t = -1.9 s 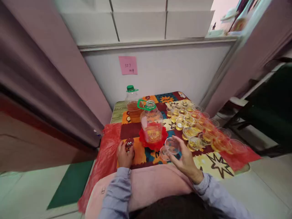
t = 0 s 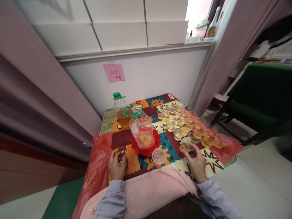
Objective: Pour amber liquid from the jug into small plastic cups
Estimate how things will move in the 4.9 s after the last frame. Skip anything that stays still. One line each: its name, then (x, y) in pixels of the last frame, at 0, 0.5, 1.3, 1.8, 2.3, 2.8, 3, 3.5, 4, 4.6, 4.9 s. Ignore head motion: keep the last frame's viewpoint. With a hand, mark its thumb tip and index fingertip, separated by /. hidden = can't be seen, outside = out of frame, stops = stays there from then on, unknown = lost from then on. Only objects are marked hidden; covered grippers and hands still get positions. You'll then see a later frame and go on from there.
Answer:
clear plastic cup: (187, 145) (194, 136) (190, 128) (186, 128) (161, 153) hidden hidden hidden hidden hidden hidden
clear plastic cup: (179, 134) (179, 134) (179, 134) (179, 134) (179, 134) (179, 134) (179, 134) (180, 133) (162, 106) (145, 99) (143, 101)
right hand: (184, 150)/(189, 145) (190, 136)/(193, 128) (191, 131)/(187, 123) (186, 131)/(181, 123) (161, 160)/(163, 142) (179, 137)/(182, 126) (178, 138)/(179, 127) (177, 136)/(179, 128) (155, 110)/(159, 97) (140, 107)/(141, 93) (142, 109)/(139, 96)

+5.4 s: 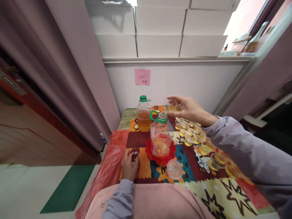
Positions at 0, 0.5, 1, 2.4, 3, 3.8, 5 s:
stack of clear plastic cups: (175, 169) (175, 169) (175, 169) (175, 169) (175, 169) (170, 171) (167, 169)
clear plastic cup: (173, 107) (173, 106) (173, 106) (168, 107) (184, 163) (172, 168) hidden
clear plastic cup: (259, 176) (259, 176) (259, 176) (259, 176) (259, 176) (259, 176) (272, 177)
right hand: (171, 113)/(166, 100) (174, 112)/(165, 98) (176, 110)/(164, 97) (172, 109)/(158, 99) (179, 169)/(182, 150) (169, 179)/(167, 162) (258, 173)/(273, 170)

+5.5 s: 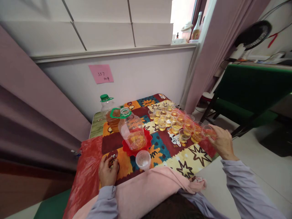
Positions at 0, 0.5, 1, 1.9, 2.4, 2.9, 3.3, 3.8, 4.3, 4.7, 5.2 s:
clear plastic cup: (197, 136) (197, 136) (197, 136) (197, 136) (200, 137) (199, 132) (152, 107) (133, 103) (132, 103) (132, 101) (132, 100)
right hand: (210, 135)/(209, 125) (210, 134)/(205, 125) (203, 131)/(206, 121) (174, 148)/(186, 132) (193, 136)/(201, 133) (188, 131)/(194, 124) (146, 114)/(152, 103) (128, 111)/(129, 100) (130, 111)/(127, 100) (131, 108)/(127, 96) (132, 106)/(126, 94)

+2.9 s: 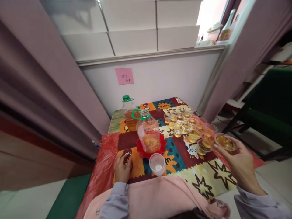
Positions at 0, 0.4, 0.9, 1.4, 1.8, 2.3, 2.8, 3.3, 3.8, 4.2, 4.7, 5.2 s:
clear plastic cup: (225, 145) (174, 111) (154, 105) (153, 105) (153, 103) (153, 102) (153, 102) (152, 102) (150, 102) (148, 105) (144, 106) (165, 145)
right hand: (212, 142)/(219, 134) (168, 117)/(174, 106) (150, 112)/(151, 102) (150, 113)/(149, 101) (152, 110)/(149, 98) (153, 108)/(148, 96) (154, 106)/(146, 95) (153, 106)/(143, 96) (154, 107)/(141, 98) (153, 108)/(138, 101) (146, 106)/(133, 106) (157, 155)/(162, 134)

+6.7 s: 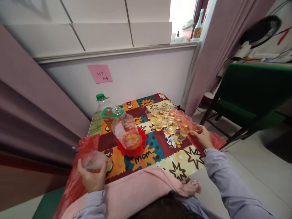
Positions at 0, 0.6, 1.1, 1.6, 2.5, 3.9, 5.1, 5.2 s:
stack of clear plastic cups: (95, 163) (101, 161) (100, 161) (110, 161) (105, 161) (107, 158) (109, 157) (109, 157)
clear plastic cup: (193, 130) (191, 133) (183, 133) (174, 139) hidden hidden hidden hidden
clear plastic cup: (180, 136) (180, 136) (180, 136) (180, 136) (180, 136) (138, 111) (126, 103) (125, 102)
left hand: (107, 159)/(79, 158) (112, 160)/(104, 160) (113, 161)/(105, 160) (115, 165)/(109, 163) (112, 165)/(106, 165) (111, 165)/(105, 165) (112, 165)/(106, 163) (112, 165)/(106, 163)
right hand: (191, 130)/(197, 126) (189, 136)/(191, 127) (190, 135)/(186, 125) (175, 138)/(176, 127) (135, 159)/(140, 141) (128, 119)/(137, 108) (121, 111)/(122, 99) (121, 111)/(121, 99)

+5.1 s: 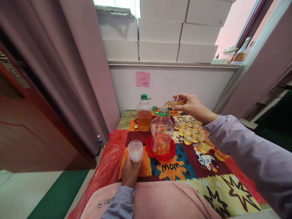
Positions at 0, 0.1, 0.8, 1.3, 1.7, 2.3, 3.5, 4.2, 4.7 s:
clear plastic cup: (222, 153) (222, 153) (222, 153) (222, 153) (222, 153) (222, 153) (222, 153) (226, 151) (224, 142)
right hand: (172, 109)/(172, 99) (172, 109)/(172, 98) (174, 107)/(171, 96) (174, 106)/(170, 95) (171, 105)/(169, 94) (173, 105)/(164, 96) (161, 165)/(163, 141) (220, 149)/(229, 150) (221, 145)/(224, 137)

